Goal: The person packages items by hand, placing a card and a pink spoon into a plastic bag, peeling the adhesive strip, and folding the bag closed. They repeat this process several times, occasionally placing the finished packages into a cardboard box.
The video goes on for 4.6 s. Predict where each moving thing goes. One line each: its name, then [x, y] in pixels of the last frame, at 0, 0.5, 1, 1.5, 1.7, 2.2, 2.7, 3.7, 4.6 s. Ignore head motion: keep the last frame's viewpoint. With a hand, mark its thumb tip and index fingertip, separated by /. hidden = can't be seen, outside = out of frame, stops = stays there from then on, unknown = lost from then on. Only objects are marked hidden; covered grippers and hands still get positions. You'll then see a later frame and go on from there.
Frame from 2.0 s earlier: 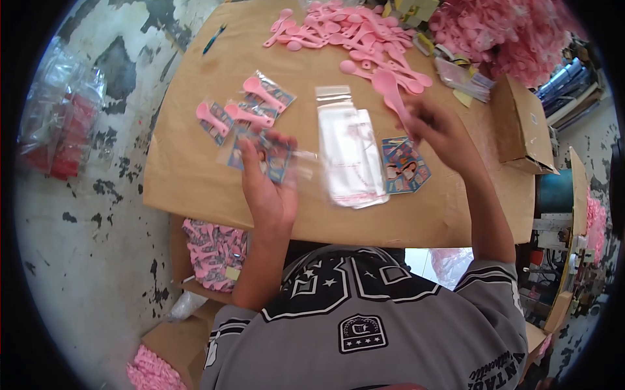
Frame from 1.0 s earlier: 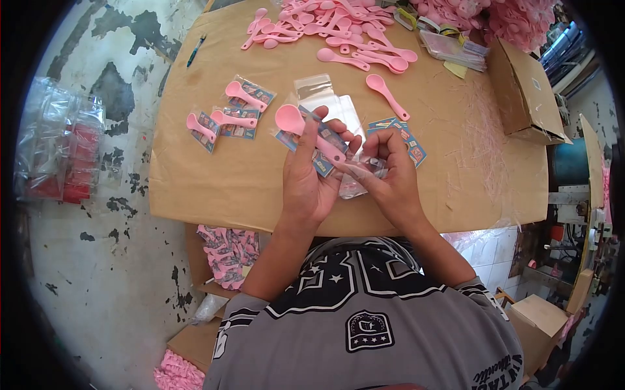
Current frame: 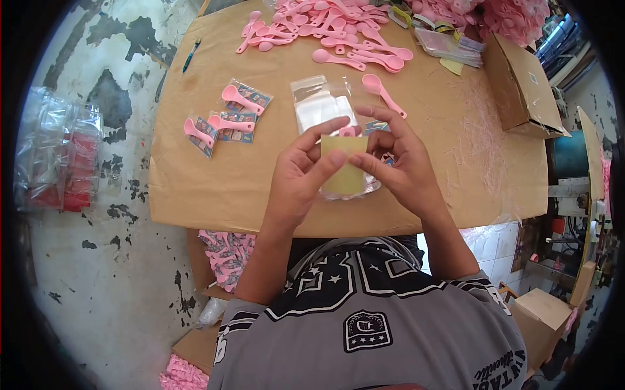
pink plastic spoon: [347, 134] [345, 155] [357, 169] [339, 150] [341, 151] [344, 148] [350, 152] [211, 127] [211, 127]
clear bag with blue card: [344, 164] [341, 180] [350, 186] [341, 175] [339, 177] [345, 174] [357, 181] [216, 133] [216, 133]
blue illustrated card: hidden hidden hidden hidden hidden hidden hidden [409, 135] [369, 153]
clear plastic bag: hidden hidden hidden hidden hidden hidden hidden [322, 140] [266, 153]
left hand: [337, 148]/[345, 123] [351, 166]/[332, 119] [352, 179]/[342, 137] [343, 161]/[341, 138] [338, 163]/[337, 141] [316, 159]/[322, 145] [337, 169]/[335, 158] [311, 139]/[293, 143] [269, 150]/[266, 139]
right hand: [354, 158]/[358, 119] [357, 131]/[358, 115] [389, 114]/[392, 104] [394, 145]/[388, 142] [359, 153]/[354, 146] [358, 150]/[351, 145] [376, 162]/[370, 155] [408, 148]/[418, 148] [384, 160]/[382, 150]

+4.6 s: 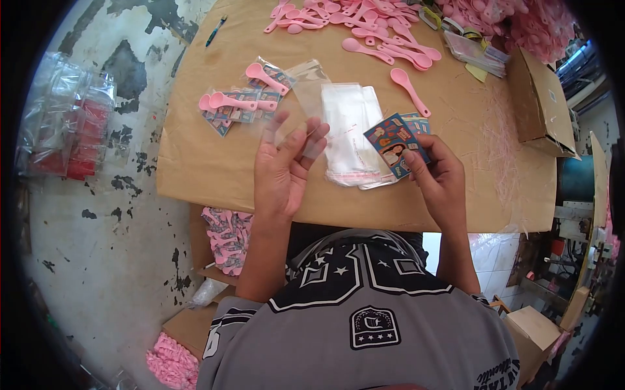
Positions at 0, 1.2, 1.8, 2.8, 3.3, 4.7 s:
pink plastic spoon: [410, 91] [410, 91] [410, 91] [402, 90] [352, 159] [357, 140]
blue illustrated card: [395, 144] [352, 146] [335, 157] [273, 137] [283, 121] [358, 158]
clear plastic bag: [291, 132] [357, 153] [342, 166] [279, 142] [289, 126] [366, 168]
left hand: [295, 128]/[291, 117] [365, 140]/[364, 121] [326, 133]/[319, 91] [249, 120]/[266, 100] [253, 111]/[270, 89] [325, 115]/[349, 106]
right hand: [410, 153]/[407, 143] [383, 151]/[383, 145] [355, 171]/[365, 173] [413, 99]/[416, 93] [374, 173]/[373, 165] [372, 162]/[361, 145]

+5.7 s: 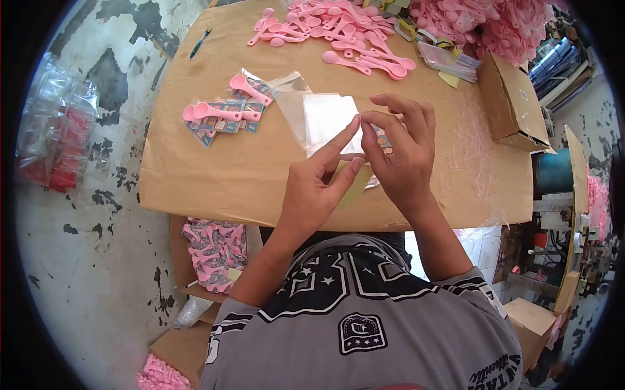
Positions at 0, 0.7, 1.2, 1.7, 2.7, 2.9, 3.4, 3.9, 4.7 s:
pink plastic spoon: [352, 158] [344, 145] [351, 144] [361, 147] [331, 150] [258, 131] [223, 136] stops
blue illustrated card: [352, 182] [345, 172] [352, 170] [364, 174] [338, 171] [246, 140] [227, 137] stops
clear plastic bag: [352, 177] [345, 168] [352, 167] [364, 173] [338, 169] [248, 138] [224, 137] stops
blue illustrated card: hidden hidden hidden hidden hidden hidden [389, 147] [423, 124] [354, 130]
clear plastic bag: hidden hidden hidden hidden hidden hidden [327, 139] [313, 130] [359, 156]
left hand: [359, 165]/[351, 123] [345, 147]/[346, 131] [341, 149]/[344, 135] [340, 158]/[345, 150] [318, 175]/[318, 148] [249, 151]/[243, 129] [316, 141]/[310, 130] [312, 144]/[308, 139] [321, 169]/[308, 144]
right hand: [367, 130]/[367, 117] [507, 115]/[513, 84] [369, 145]/[362, 140] [389, 144]/[379, 149] [347, 166]/[355, 157] [387, 135]/[394, 129] [394, 151]/[413, 157] [429, 131]/[426, 129] [363, 134]/[365, 138]

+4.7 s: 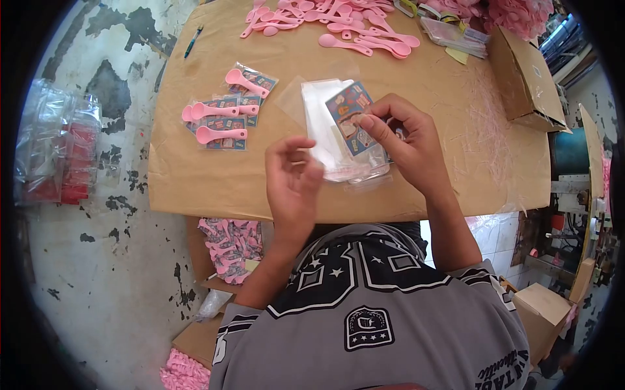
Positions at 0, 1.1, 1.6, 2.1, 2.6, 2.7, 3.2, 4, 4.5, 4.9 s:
pink plastic spoon: [345, 45] [345, 45] [345, 45] [345, 45] [345, 45] [345, 45] [344, 45] [330, 142] [320, 123] [321, 121]
blue illustrated card: [353, 118] [358, 155] [343, 127] [345, 146] [330, 145] [323, 142] [293, 144] [275, 127] [328, 136] [327, 135]
clear plastic bag: [359, 146] [337, 145] [351, 136] [360, 156] [340, 154] [321, 144] [301, 149] [279, 130] [340, 146] [334, 140]
left hand: [318, 164]/[304, 137] [331, 130]/[332, 110] [354, 140]/[354, 117] [335, 120]/[315, 80] [331, 122]/[334, 95] [313, 117]/[320, 97] [268, 117]/[284, 105] [234, 113]/[260, 87] [297, 107]/[325, 91] [310, 103]/[334, 89]
right hand: [363, 122]/[366, 126] [378, 158]/[373, 146] [376, 146]/[377, 139] [372, 153]/[373, 155] [353, 164]/[374, 150] [357, 170]/[371, 156] [361, 50]/[358, 39] [365, 158]/[355, 141] [358, 159]/[375, 134] [370, 170]/[374, 149]

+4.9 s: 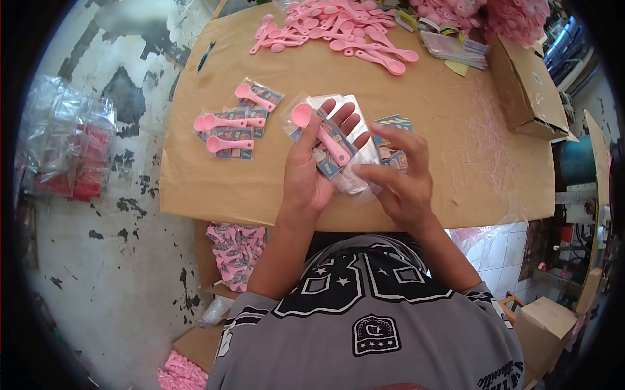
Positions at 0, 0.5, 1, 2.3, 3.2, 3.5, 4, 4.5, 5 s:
pink plastic spoon: [320, 134] [333, 144] [361, 194] [361, 195] [364, 198] [369, 198] [199, 124] [223, 140] [223, 140]
blue illustrated card: [325, 146] [338, 160] [359, 164] [356, 168] [363, 174] [368, 173] [205, 126] [227, 144] [227, 144]
clear plastic bag: [330, 151] [346, 171] [363, 152] [357, 161] [365, 175] [368, 173] [203, 125] [224, 144] [224, 144]
blue illustrated card: hidden hidden hidden hidden hidden hidden [394, 144] [394, 144] [404, 128]
clear plastic bag: hidden hidden hidden hidden hidden hidden hidden [322, 140] [337, 138]
left hand: [308, 117]/[332, 103] [319, 121]/[353, 115] [366, 143]/[365, 117] [359, 147]/[358, 127] [333, 163]/[338, 153] [346, 165]/[346, 149] [216, 144]/[207, 130] [333, 159]/[326, 153] [329, 162]/[327, 152]
right hand: [363, 179]/[364, 158] [362, 158]/[341, 151] [375, 154]/[380, 114] [438, 131]/[434, 123] [388, 152]/[378, 155] [383, 158]/[380, 150] [439, 123]/[445, 117] [402, 141]/[414, 148] [415, 129]/[405, 123]

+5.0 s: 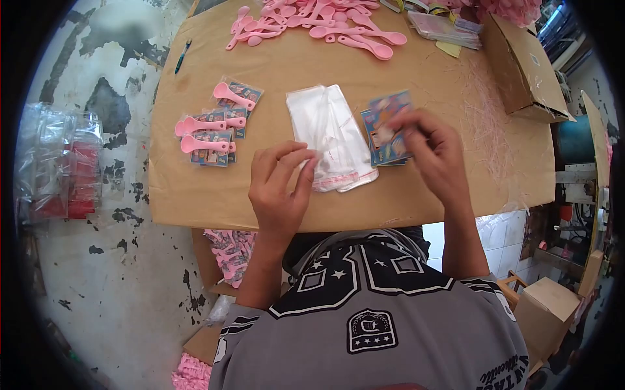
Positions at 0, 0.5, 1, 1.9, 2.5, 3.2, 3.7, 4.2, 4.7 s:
blue illustrated card: [394, 122] [346, 126] [383, 113] [357, 168] [310, 139] [311, 169] [284, 165] [261, 177] [256, 166]
clear plastic bag: [320, 136] [351, 141] [288, 134] [301, 146] [319, 145] [320, 171] [290, 165] [275, 182] [264, 170]
pink plastic spoon: [385, 35] [385, 35] [385, 35] [385, 35] [385, 35] [385, 35] [385, 35] [393, 27] [403, 18]
left hand: [314, 164]/[310, 154] [310, 195]/[293, 149] [299, 154]/[313, 141] [319, 147]/[329, 133] [327, 155]/[334, 141] [295, 145]/[298, 110] [272, 142]/[288, 123] [233, 154]/[251, 141] [225, 147]/[242, 133]
right hand: [406, 122]/[395, 116] [345, 138]/[348, 135] [393, 126]/[392, 90] [361, 169]/[357, 156] [348, 159]/[351, 148] [338, 174]/[349, 172] [322, 177]/[342, 156] [367, 26]/[377, 20] [399, 28]/[402, 31]

